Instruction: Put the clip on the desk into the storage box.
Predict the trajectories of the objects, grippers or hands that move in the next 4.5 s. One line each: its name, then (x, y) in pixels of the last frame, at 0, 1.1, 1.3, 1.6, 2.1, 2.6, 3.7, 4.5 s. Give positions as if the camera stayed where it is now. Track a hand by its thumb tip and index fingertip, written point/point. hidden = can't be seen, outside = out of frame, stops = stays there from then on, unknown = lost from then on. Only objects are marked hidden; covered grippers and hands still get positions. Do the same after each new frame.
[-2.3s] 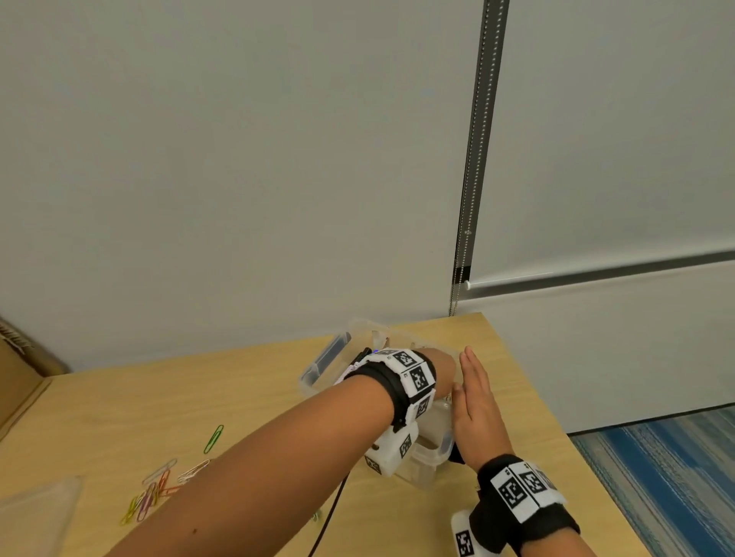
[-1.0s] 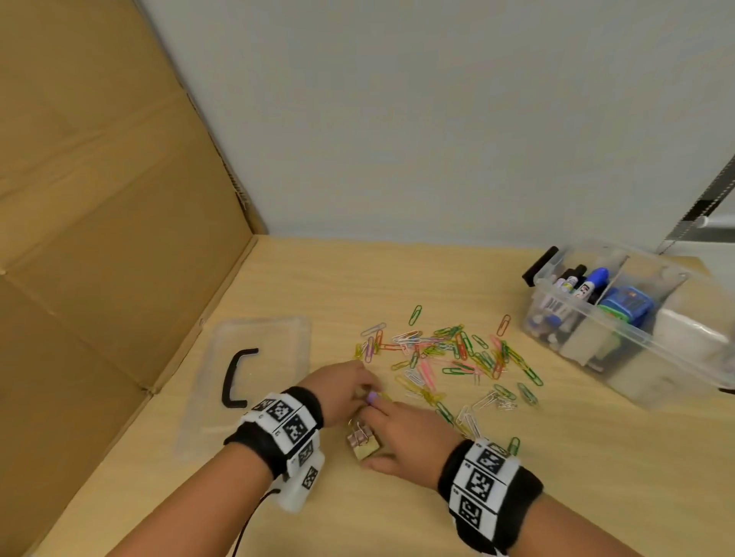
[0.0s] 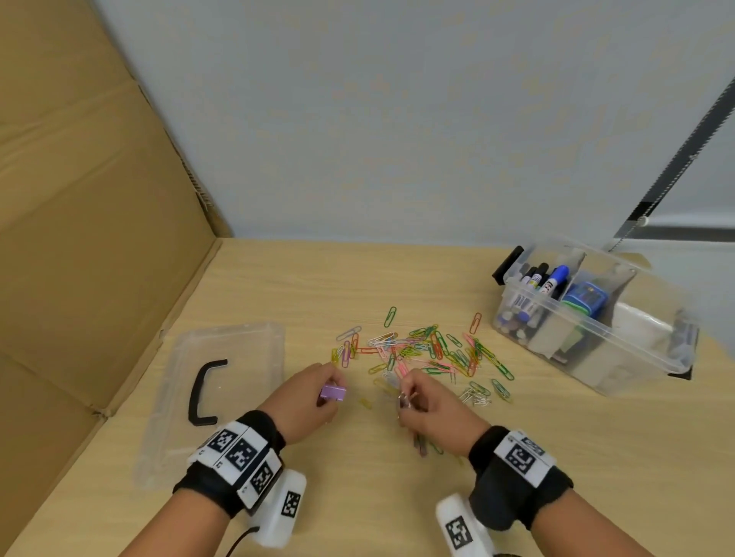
purple binder clip: (333, 393) (450, 382) (494, 379) (679, 316) hidden hidden hidden hidden
pile of colored paper clips: (425, 356) (425, 356) (425, 356) (425, 356) (425, 356) (425, 356) (436, 385) (425, 382)
left hand: (335, 400)/(344, 393) (450, 388)/(468, 378) (496, 389)/(517, 375) (679, 317)/(693, 304) (634, 302)/(625, 295) (553, 341)/(563, 321) (387, 403)/(392, 362) (354, 345)/(363, 308)
right hand: (399, 417)/(404, 406) (678, 298)/(669, 277) (679, 316)/(693, 293) (683, 319)/(698, 294) (686, 318)/(702, 292) (683, 322)/(695, 299) (479, 404)/(467, 365) (460, 340)/(467, 313)

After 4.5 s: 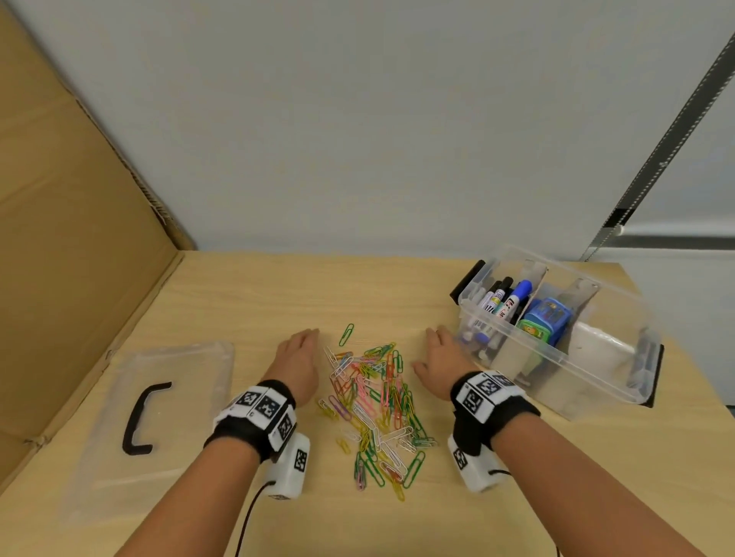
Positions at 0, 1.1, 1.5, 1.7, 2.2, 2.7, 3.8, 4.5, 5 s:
clear plastic storage box: (558, 333) (546, 327) (474, 318) (463, 320) stops
pile of colored paper clips: (373, 408) (397, 434) (394, 443) (385, 437) (383, 439) (385, 443) (411, 433) stops
bunch of pink paper clips: hidden hidden hidden hidden hidden (354, 403) (359, 398) (462, 336) hidden
bunch of colored paper clips: hidden hidden hidden hidden hidden (422, 413) (490, 327) hidden hidden
left hand: (303, 366)/(316, 327) (370, 403)/(395, 371) (368, 411)/(390, 378) (356, 408)/(361, 369) (371, 412)/(385, 386) (366, 399)/(374, 391) (364, 399)/(368, 391) (457, 350)/(466, 332) (517, 334)/(510, 341)
right hand: (416, 361)/(428, 330) (501, 357)/(492, 322) (436, 358)/(424, 321) (403, 371)/(398, 345) (391, 424)/(389, 397) (409, 416)/(401, 403) (498, 333)/(489, 333) (553, 331)/(551, 303) (559, 335)/(549, 300)

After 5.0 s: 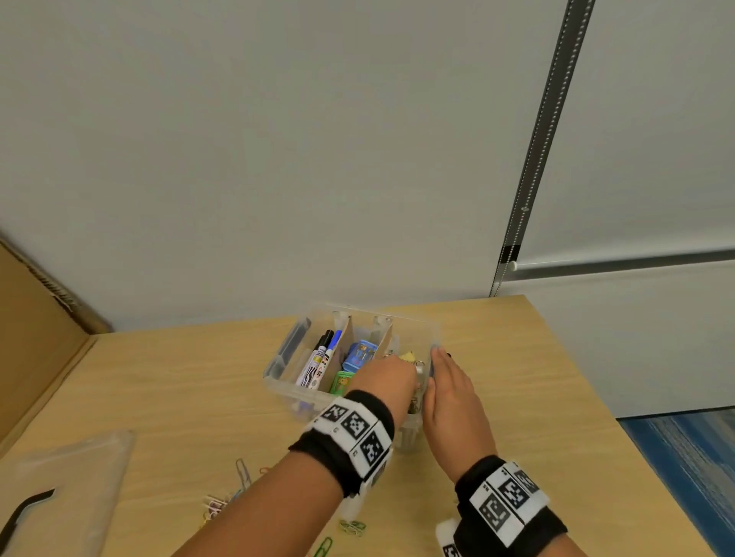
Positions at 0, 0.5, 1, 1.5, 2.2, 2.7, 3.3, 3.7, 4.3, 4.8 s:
pile of colored paper clips: (230, 500) (230, 500) (264, 531) (251, 516) (253, 517) (260, 519) stops
bunch of colored paper clips: hidden hidden hidden hidden (307, 489) (384, 369) hidden hidden hidden hidden
bunch of colored paper clips: hidden hidden hidden hidden (226, 504) (230, 479) (228, 479) (379, 386) hidden hidden
left hand: (400, 385)/(399, 392) (375, 373)/(387, 362) outside/(244, 464) (251, 534)/(265, 486) (245, 518)/(237, 513) (246, 486)/(244, 479) (257, 487)/(258, 486) (387, 387)/(389, 378) (397, 380)/(416, 377) (234, 503)/(242, 464)
right hand: (431, 382)/(432, 346) (430, 382)/(434, 350) outside/(342, 484) (278, 529)/(288, 494) (310, 498)/(291, 496) (392, 375)/(379, 368) (404, 361)/(394, 359) (426, 395)/(426, 358) (426, 398)/(425, 362) (303, 503)/(317, 447)

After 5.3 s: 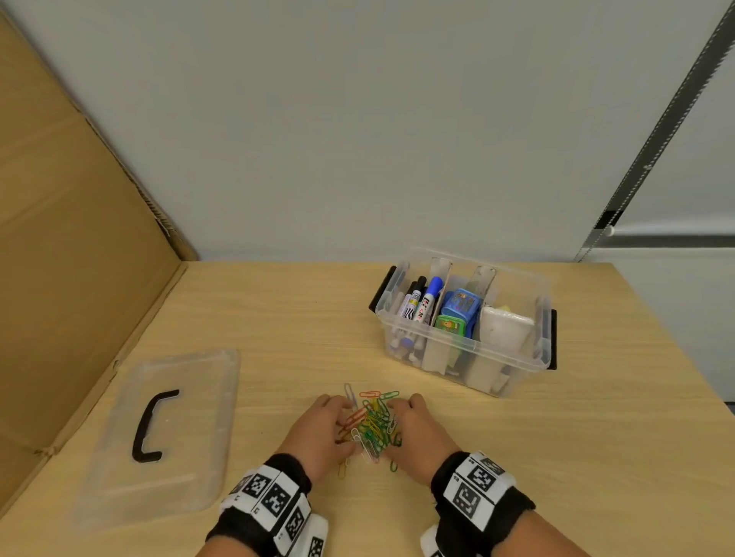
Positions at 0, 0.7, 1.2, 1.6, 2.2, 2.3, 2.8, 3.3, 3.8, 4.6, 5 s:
pile of colored paper clips: (371, 425) (373, 423) (399, 397) (515, 310) hidden hidden hidden hidden hidden hidden hidden
bunch of yellow and green paper clips: hidden hidden (356, 407) (358, 394) (361, 402) (364, 402) (510, 334) hidden hidden hidden hidden
few mixed paper clips: hidden hidden hidden hidden hidden hidden hidden hidden (395, 404) (357, 419) (367, 420)
left hand: (359, 445)/(358, 401) (367, 423)/(370, 408) (359, 414)/(358, 414) (358, 401)/(360, 401) (364, 412)/(363, 413) (368, 413)/(368, 414) (511, 340)/(507, 337) (513, 346)/(507, 339) (414, 326)/(428, 311) (367, 429)/(370, 407) (366, 417)/(368, 410)
right hand: (381, 451)/(385, 406) (384, 424)/(379, 412) (409, 406)/(402, 395) (515, 318)/(511, 305) (509, 325)/(485, 320) (526, 305)/(507, 300) (543, 334)/(543, 302) (546, 336)/(541, 304) (540, 339)/(537, 305) (421, 457)/(404, 443) (402, 421)/(396, 413)

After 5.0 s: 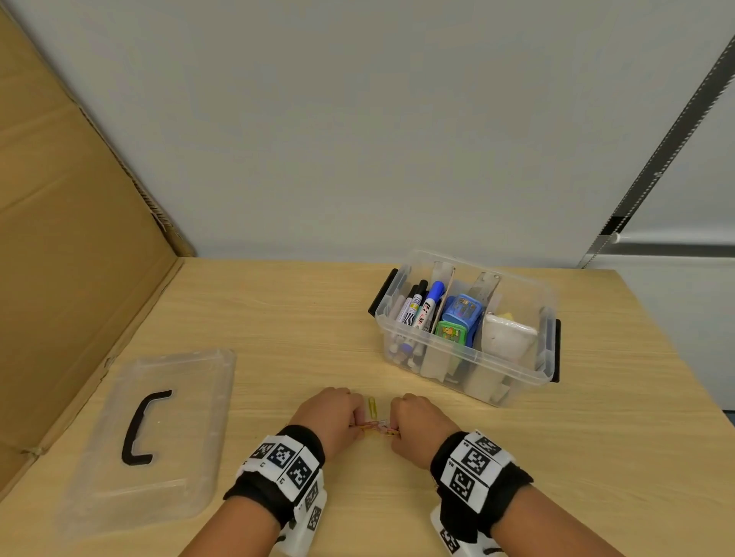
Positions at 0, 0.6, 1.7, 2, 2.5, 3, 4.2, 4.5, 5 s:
few orange and red paper clips: (388, 431) (435, 432) (371, 451) (396, 445) (442, 435) hidden hidden hidden hidden
few mixed paper clips: (363, 426) hidden hidden (324, 410) (375, 410) hidden hidden hidden hidden
left hand: (362, 423)/(364, 416) (346, 409)/(361, 401) (335, 415)/(346, 415) (322, 394)/(330, 394) (388, 423)/(375, 399) (375, 417)/(371, 395) (369, 415)/(364, 416) (371, 414)/(365, 422) (513, 332)/(505, 329)
right hand: (399, 428)/(393, 419) (423, 420)/(419, 423) (372, 458)/(366, 449) (378, 445)/(380, 436) (430, 414)/(422, 423) (427, 426)/(425, 445) (496, 316)/(497, 335) (535, 313)/(522, 309) (546, 334)/(551, 300)

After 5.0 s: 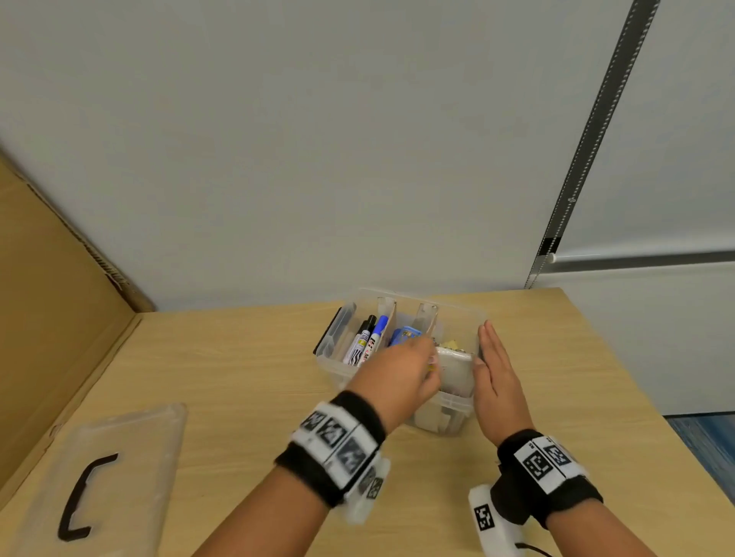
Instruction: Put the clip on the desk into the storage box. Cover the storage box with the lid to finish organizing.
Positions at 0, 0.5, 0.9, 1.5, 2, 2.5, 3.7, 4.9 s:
clear plastic storage box: (402, 358) (402, 358) (402, 358) (402, 358) (402, 358) (402, 358) (398, 372) (393, 374)
clear lid with black handle: (98, 489) (98, 489) (98, 489) (99, 501) (122, 486) (245, 367) (399, 344) (395, 345)
left hand: (433, 363)/(429, 360) (459, 378)/(442, 385) (325, 393)/(318, 359) (87, 474)/(44, 470) (56, 459)/(65, 429) (201, 340)/(178, 292) (349, 329)/(319, 309) (364, 343)/(320, 327)
right hand: (478, 359)/(481, 326) (479, 362)/(480, 326) (475, 366)/(480, 331) (207, 469)/(203, 438) (184, 456)/(197, 414) (316, 310)/(328, 301) (466, 334)/(471, 311) (433, 335)/(469, 310)

